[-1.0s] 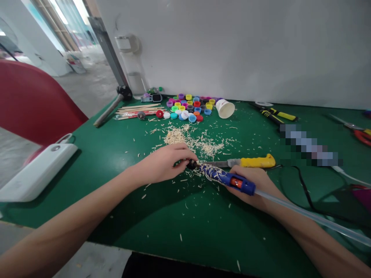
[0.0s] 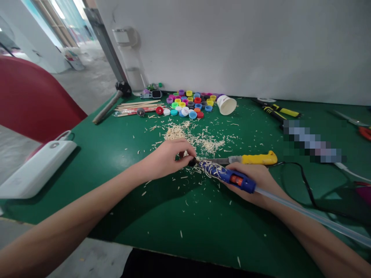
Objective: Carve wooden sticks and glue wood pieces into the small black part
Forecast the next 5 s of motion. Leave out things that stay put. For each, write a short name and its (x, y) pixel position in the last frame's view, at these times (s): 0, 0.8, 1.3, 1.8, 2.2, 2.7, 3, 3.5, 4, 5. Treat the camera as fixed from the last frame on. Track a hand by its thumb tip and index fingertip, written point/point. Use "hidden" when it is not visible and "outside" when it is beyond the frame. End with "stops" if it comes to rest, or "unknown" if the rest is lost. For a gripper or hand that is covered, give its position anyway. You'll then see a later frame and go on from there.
right hand: (226, 182)/(224, 176) (225, 181)/(229, 179) (225, 181)/(230, 180) (225, 182)/(226, 176) (225, 181)/(227, 178) (225, 182)/(230, 180) (226, 182)/(231, 180) (225, 182)/(224, 175) (225, 182)/(224, 174) (225, 182)/(225, 177)

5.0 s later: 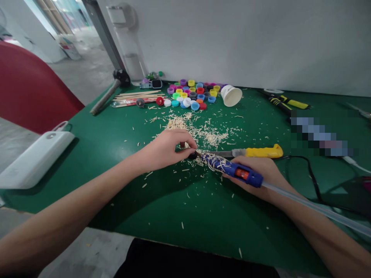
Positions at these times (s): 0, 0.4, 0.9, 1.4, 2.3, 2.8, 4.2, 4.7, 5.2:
blue hot glue gun: (232, 169) (231, 170) (231, 169) (231, 169) (232, 169) (250, 163) (246, 111) (240, 107) (242, 106)
black cap with short wooden stick: (192, 155) (193, 155) (192, 155) (192, 154) (193, 154) (192, 153) (176, 127) (178, 128) (183, 131)
left hand: (193, 149)/(196, 151) (193, 150)/(197, 152) (192, 149)/(196, 151) (192, 148)/(197, 151) (191, 148)/(197, 151) (189, 146)/(196, 150) (174, 120)/(174, 117) (176, 122)/(176, 119) (181, 124)/(182, 120)
right hand: (227, 176)/(228, 170) (228, 177)/(231, 172) (225, 176)/(227, 169) (226, 177)/(227, 169) (224, 176)/(227, 168) (234, 166)/(236, 158) (247, 115)/(246, 110) (242, 113)/(241, 105) (228, 117)/(229, 97)

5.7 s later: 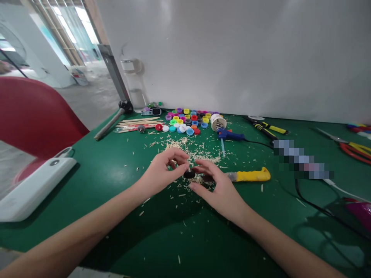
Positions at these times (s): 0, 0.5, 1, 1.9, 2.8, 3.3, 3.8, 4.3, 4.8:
black cap with short wooden stick: (189, 174) (191, 177) (193, 179) (187, 167) (190, 167) (197, 168) stops
left hand: (188, 165)/(189, 159) (190, 170)/(192, 164) (191, 174)/(195, 166) (185, 159)/(184, 154) (186, 158)/(185, 154) (189, 162)/(187, 158) (191, 164)/(192, 161) (192, 166)/(192, 166) (191, 166)/(192, 167)
right hand: (192, 183)/(195, 160) (192, 182)/(195, 160) (194, 184)/(194, 163) (193, 184)/(195, 161) (195, 178)/(199, 171) (197, 176)/(199, 165) stops

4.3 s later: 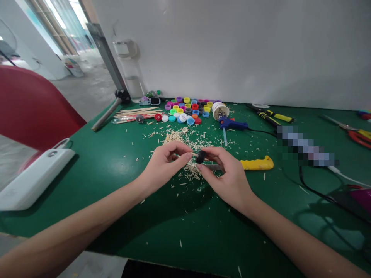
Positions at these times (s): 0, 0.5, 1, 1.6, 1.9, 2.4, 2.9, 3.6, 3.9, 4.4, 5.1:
right hand: (199, 166)/(199, 152) (199, 167)/(199, 153) (199, 168)/(198, 154) (201, 166)/(197, 155) (197, 171)/(201, 149) (200, 166)/(196, 157) (197, 171)/(200, 158) (197, 171)/(199, 157) (201, 165)/(197, 163) (200, 167)/(198, 155) (199, 169)/(201, 150)

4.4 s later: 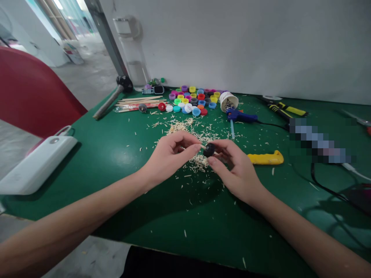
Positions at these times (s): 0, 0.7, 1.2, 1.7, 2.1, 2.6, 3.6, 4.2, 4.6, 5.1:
right hand: (208, 159)/(206, 146) (207, 161)/(209, 142) (208, 160)/(209, 142) (216, 153)/(209, 142) (216, 150)/(211, 158) (213, 154)/(209, 153) (208, 160)/(208, 142) (209, 157)/(207, 159) (212, 156)/(208, 160) (213, 153)/(208, 159)

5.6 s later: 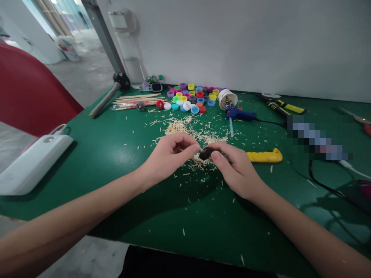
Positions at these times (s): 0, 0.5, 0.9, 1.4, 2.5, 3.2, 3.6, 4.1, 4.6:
right hand: (209, 155)/(204, 154) (210, 154)/(204, 156) (209, 156)/(204, 154) (204, 160)/(205, 149) stops

